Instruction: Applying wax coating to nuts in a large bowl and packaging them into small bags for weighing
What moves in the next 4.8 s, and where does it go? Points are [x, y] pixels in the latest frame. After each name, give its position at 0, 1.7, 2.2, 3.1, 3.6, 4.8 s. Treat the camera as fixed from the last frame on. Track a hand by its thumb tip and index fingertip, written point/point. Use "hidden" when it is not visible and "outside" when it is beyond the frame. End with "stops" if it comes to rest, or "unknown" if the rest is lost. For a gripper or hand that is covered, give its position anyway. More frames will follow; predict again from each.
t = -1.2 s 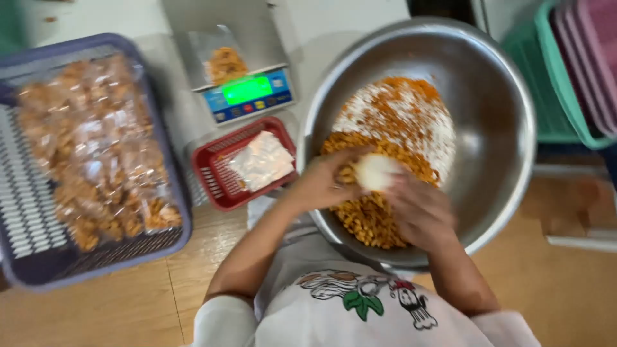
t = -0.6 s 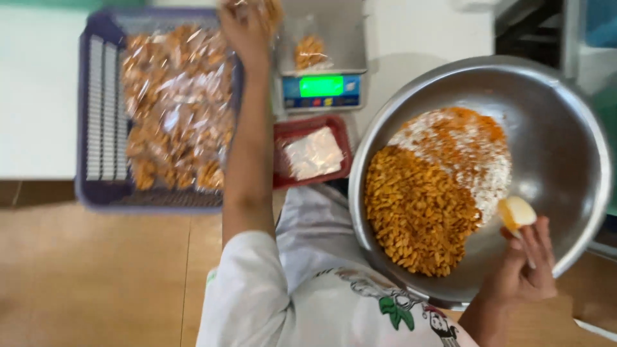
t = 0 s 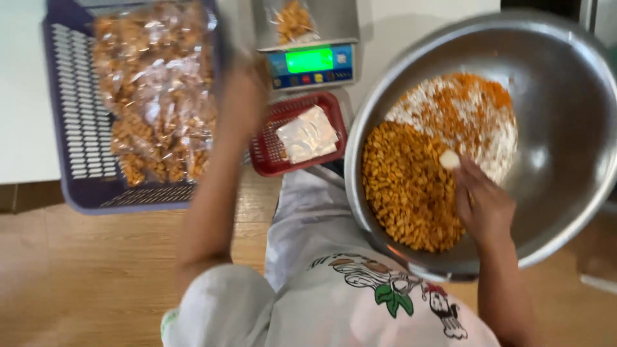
small white plastic scoop: [450, 161] [522, 189] [414, 164] [427, 178] [425, 180] [465, 168]
small clear bag of nuts: [292, 19] [292, 19] [321, 6] [288, 6] [324, 14] [313, 31]
small clear bag of nuts: hidden [348, 73] hidden hidden [323, 103] hidden
left hand: [258, 73]/[267, 78] [325, 55]/[324, 46] outside outside [317, 103]/[326, 82] [285, 30]/[300, 22]
right hand: [461, 179]/[454, 170] [513, 210]/[522, 205] [424, 178]/[421, 165] [438, 193]/[436, 182] [436, 192]/[435, 180] [478, 190]/[486, 178]

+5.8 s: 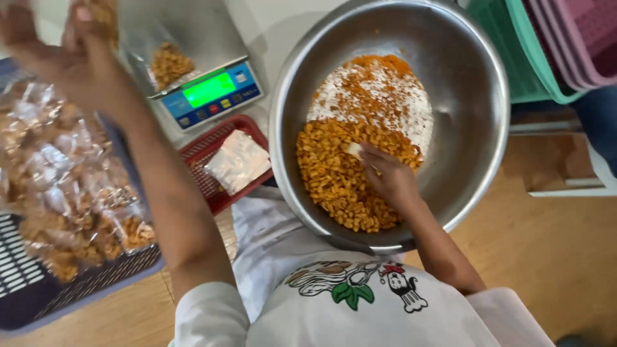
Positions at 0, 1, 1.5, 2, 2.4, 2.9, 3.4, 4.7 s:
small white plastic scoop: [355, 150] [351, 154] [344, 163] [349, 173] [358, 172] [387, 155] [306, 152] [332, 175]
small clear bag of nuts: [166, 62] [166, 62] [166, 62] [166, 62] [166, 62] [46, 64] hidden hidden
small clear bag of nuts: [99, 21] [310, 204] [311, 206] [311, 208] [323, 201] [161, 62] stops
left hand: [89, 15]/[17, 14] [315, 224]/[324, 174] [317, 226]/[325, 174] [316, 232]/[323, 180] [321, 182]/[322, 177] [12, 50]/[6, 66] [111, 98]/[104, 105] [336, 203]/[332, 172]
right hand: [366, 164]/[360, 151] [371, 159]/[361, 148] [368, 167]/[357, 155] [372, 178]/[360, 168] [381, 177]/[377, 167] [406, 164]/[409, 149] [336, 163]/[318, 158] [363, 189]/[343, 184]

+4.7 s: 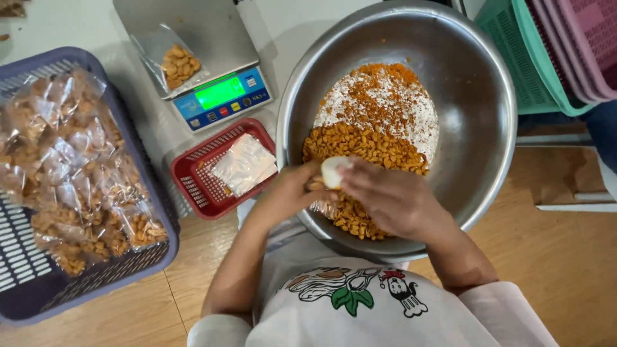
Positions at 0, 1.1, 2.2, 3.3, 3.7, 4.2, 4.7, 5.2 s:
small white plastic scoop: [335, 173] [429, 131] [357, 189] [422, 138] [425, 144] [365, 138] [346, 161] [355, 163]
small clear bag of nuts: [322, 193] [178, 59] [178, 59] [178, 59] [178, 59] [330, 189] [349, 205] [346, 214]
small clear bag of nuts: hidden hidden [210, 152] [333, 156] [113, 16] [184, 62] stops
left hand: [338, 202]/[335, 171] outside [207, 166]/[198, 164] [334, 152]/[342, 150] [109, 12]/[88, 1] [339, 169]/[352, 147] [352, 176]/[367, 177] [348, 182]/[360, 186]
right hand: [365, 188]/[345, 182] [442, 152]/[447, 137] [373, 185]/[371, 179] [425, 164]/[437, 154] [428, 166]/[438, 159] [376, 155]/[378, 143] [364, 165]/[361, 156] [370, 166]/[369, 155]

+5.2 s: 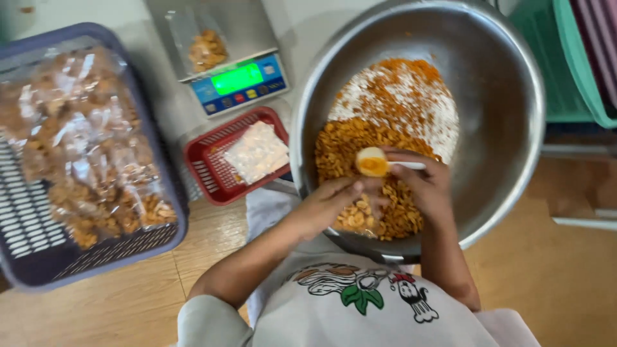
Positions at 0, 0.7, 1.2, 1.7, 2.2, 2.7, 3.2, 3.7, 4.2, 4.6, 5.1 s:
small white plastic scoop: [372, 162] [384, 164] [383, 142] [439, 154] [415, 159] [402, 188] [365, 185] [399, 134] [380, 160] [426, 164] [370, 145]
small clear bag of nuts: [358, 212] [214, 49] [214, 49] [211, 45] hidden hidden hidden hidden hidden hidden hidden
small clear bag of nuts: [202, 46] [182, 23] [355, 177] [179, 21] [206, 44] [206, 44] [206, 44] [206, 44] [206, 44] [206, 44] [187, 25]
small clear bag of nuts: hidden hidden hidden hidden hidden hidden [335, 181] [360, 172] [366, 179] [296, 102] [206, 43]
left hand: [365, 181]/[376, 186] [144, 28]/[147, 38] [361, 195]/[370, 157] [179, 11]/[176, 19] [143, 85]/[109, 84] [241, 142]/[226, 135] [321, 190]/[325, 187] [363, 185]/[368, 160] [373, 207]/[369, 161] [265, 91]/[262, 81] [153, 29]/[130, 21]
right hand: [388, 165]/[388, 154] [399, 174]/[396, 162] [401, 167]/[397, 154] [449, 169]/[455, 159] [428, 173]/[426, 166] [410, 199]/[411, 195] [387, 182]/[385, 173] [408, 153]/[413, 169] [395, 182]/[393, 168] [445, 176]/[448, 165] [381, 157]/[374, 148]

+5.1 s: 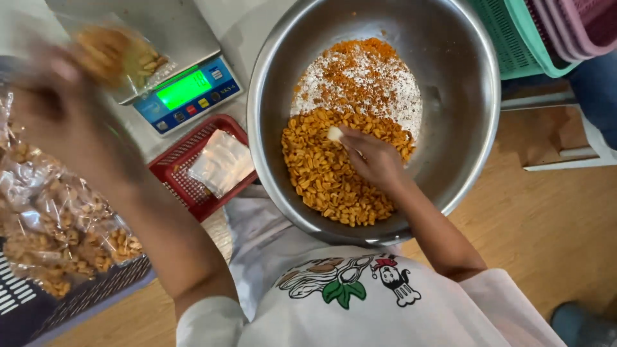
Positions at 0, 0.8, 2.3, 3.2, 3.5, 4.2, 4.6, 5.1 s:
small white plastic scoop: [335, 135] [364, 110] [351, 178] [335, 150] [412, 119] [354, 109] [333, 140] [344, 172]
small clear bag of nuts: [101, 50] [216, 90] [135, 56] [135, 56] [135, 56] hidden hidden hidden
small clear bag of nuts: hidden hidden hidden [313, 166] [236, 83] [139, 59] stops
left hand: [64, 60]/[32, 56] [200, 106]/[212, 99] [204, 156]/[194, 155] [331, 177]/[327, 142] [212, 102]/[203, 91] [24, 136]/outside [220, 156]/[203, 144] [206, 171]/[199, 156]
right hand: [348, 145]/[340, 138] [374, 129]/[370, 121] [364, 179]/[361, 172] [364, 176]/[355, 175] [421, 146]/[429, 136] [370, 124]/[367, 119] [344, 151]/[337, 150] [362, 166]/[360, 160]

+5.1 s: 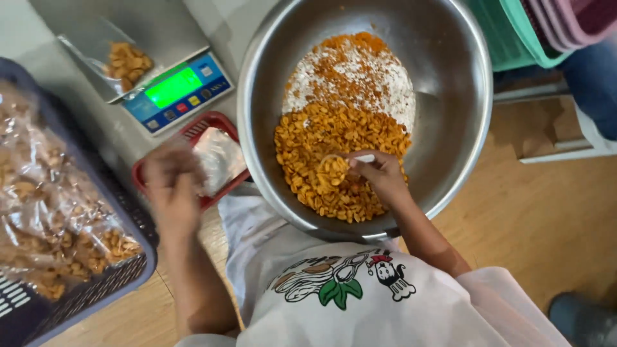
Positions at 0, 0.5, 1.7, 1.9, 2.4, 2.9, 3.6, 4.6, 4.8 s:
small white plastic scoop: [335, 170] [319, 153] [366, 116] [317, 115] [350, 181] [332, 163] [310, 158] [376, 122] [350, 112]
small clear bag of nuts: [183, 162] [310, 178] [117, 63] [117, 63] [117, 63] [117, 63] [117, 63] hidden hidden
small clear bag of nuts: hidden hidden hidden hidden hidden hidden [301, 191] [105, 61] [105, 61]
left hand: [192, 171]/[184, 156] [319, 187]/[315, 167] outside [13, 150]/outside [205, 158]/[181, 151] [167, 161]/[153, 171] [309, 188]/[308, 162] outside outside
right hand: [352, 163]/[350, 158] [347, 159]/[334, 153] [379, 129]/[378, 124] [340, 135]/[334, 128] [361, 185]/[356, 181] [345, 159]/[344, 152] [341, 175]/[327, 165] [388, 135]/[389, 123] [363, 126]/[361, 117]

